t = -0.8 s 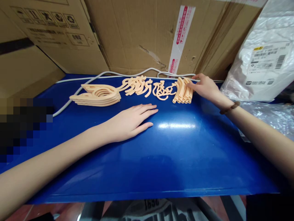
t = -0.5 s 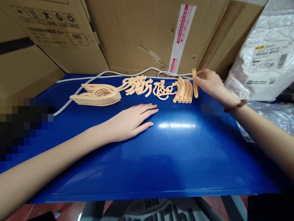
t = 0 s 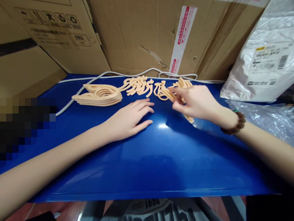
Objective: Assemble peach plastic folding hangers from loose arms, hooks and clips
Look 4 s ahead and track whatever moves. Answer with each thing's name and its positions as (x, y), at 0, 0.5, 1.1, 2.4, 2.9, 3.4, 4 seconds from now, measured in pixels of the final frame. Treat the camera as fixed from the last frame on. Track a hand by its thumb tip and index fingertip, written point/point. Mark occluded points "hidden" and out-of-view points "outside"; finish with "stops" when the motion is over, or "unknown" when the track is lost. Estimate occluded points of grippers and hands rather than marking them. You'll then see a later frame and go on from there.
peach curved hanger arm: (176, 103) (171, 121) (165, 123) (141, 122) (137, 118) (138, 122) (136, 116)
peach curved hanger arm: (178, 103) (173, 119) (174, 118) (176, 131) stops
peach plastic hanger hook: hidden hidden hidden (163, 82) (168, 98) (172, 97) (173, 97)
left hand: (152, 121)/(152, 114) (151, 119)/(158, 111) (148, 114)/(153, 112) (154, 117)/(148, 119) (155, 118)/(152, 115) (162, 131)/(152, 124) (154, 114)/(150, 116)
right hand: (175, 101)/(170, 92) (165, 117)/(166, 112) (166, 113)/(170, 114) (166, 77)/(167, 79) (164, 103)/(169, 113) (167, 99)/(164, 106) (166, 104)/(163, 104)

